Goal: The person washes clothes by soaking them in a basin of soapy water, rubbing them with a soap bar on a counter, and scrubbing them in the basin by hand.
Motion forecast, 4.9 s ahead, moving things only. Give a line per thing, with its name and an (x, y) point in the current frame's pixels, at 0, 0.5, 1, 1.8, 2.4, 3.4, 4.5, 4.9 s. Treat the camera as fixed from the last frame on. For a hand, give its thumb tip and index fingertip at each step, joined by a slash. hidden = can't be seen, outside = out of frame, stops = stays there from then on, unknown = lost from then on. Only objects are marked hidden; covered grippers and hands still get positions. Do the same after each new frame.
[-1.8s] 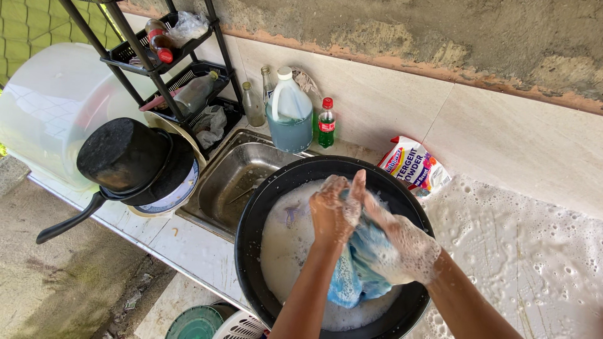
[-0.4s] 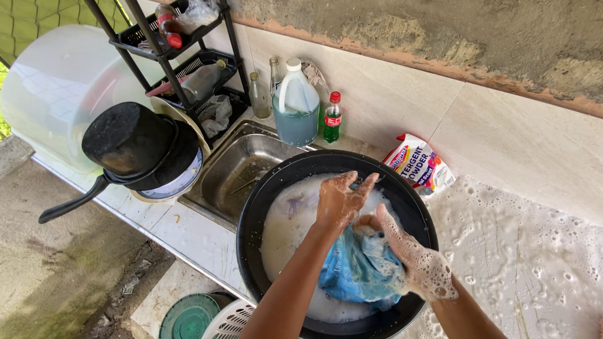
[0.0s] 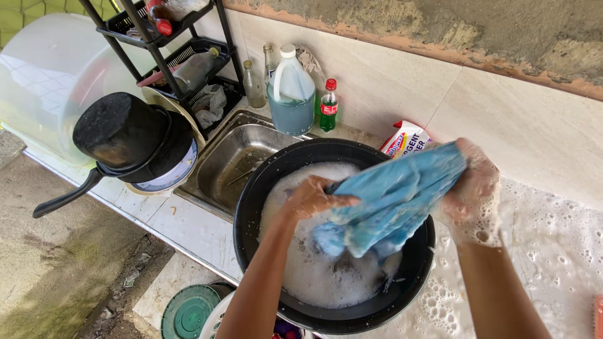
light blue garment: (391, 200) (326, 227) (349, 239) (341, 213) (374, 223) (353, 226) (364, 235) (346, 242)
left hand: (357, 206)/(346, 196) (400, 176)/(395, 191) (377, 148)/(359, 157) (440, 184)/(426, 185) (369, 217)/(352, 211) (367, 156)/(351, 150) (384, 229)/(363, 210) (363, 184)/(356, 174)
right hand: (445, 142)/(427, 144) (366, 189)/(357, 191) (343, 243)/(354, 243) (389, 191)/(386, 177) (378, 207)/(383, 168) (364, 186)/(359, 197) (394, 176)/(378, 178) (363, 212)/(348, 212)

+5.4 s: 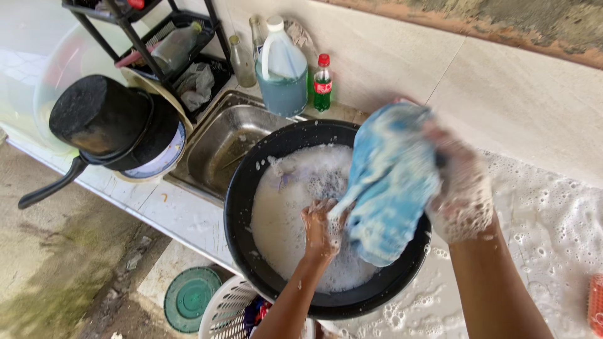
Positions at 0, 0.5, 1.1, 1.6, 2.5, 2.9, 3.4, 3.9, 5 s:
light blue garment: (391, 181) (322, 243) (365, 228) (329, 229) (300, 205) (312, 216) (329, 220) (343, 253) (346, 195)
left hand: (351, 200)/(343, 194) (376, 197)/(374, 183) (365, 225)/(349, 227) (326, 195)/(304, 194) (347, 184)/(350, 182) (370, 210)/(371, 197) (333, 207)/(315, 216) (333, 211)/(320, 207) (315, 192)/(290, 178)
right hand: (429, 139)/(398, 129) (352, 201)/(342, 205) (378, 163)/(378, 172) (342, 203)/(334, 206) (340, 173)/(323, 180) (337, 187)/(325, 197) (318, 214)/(325, 172) (328, 207)/(319, 220) (374, 170)/(367, 166)

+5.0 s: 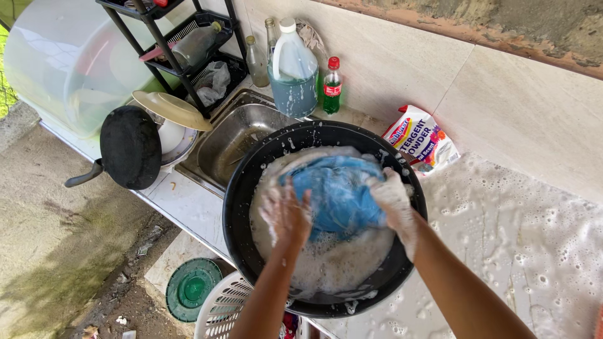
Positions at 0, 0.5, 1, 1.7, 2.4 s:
light blue garment: (339, 196) (311, 196) (333, 196) (384, 192) (330, 198)
left hand: (309, 191)/(286, 177) (319, 220)/(297, 190) (344, 240)/(321, 173) (387, 199)/(392, 145) (351, 198)/(340, 184)
right hand: (367, 173)/(361, 168) (340, 214)/(344, 209) (341, 186)/(342, 184) (380, 181)/(354, 186) (329, 197)/(336, 162)

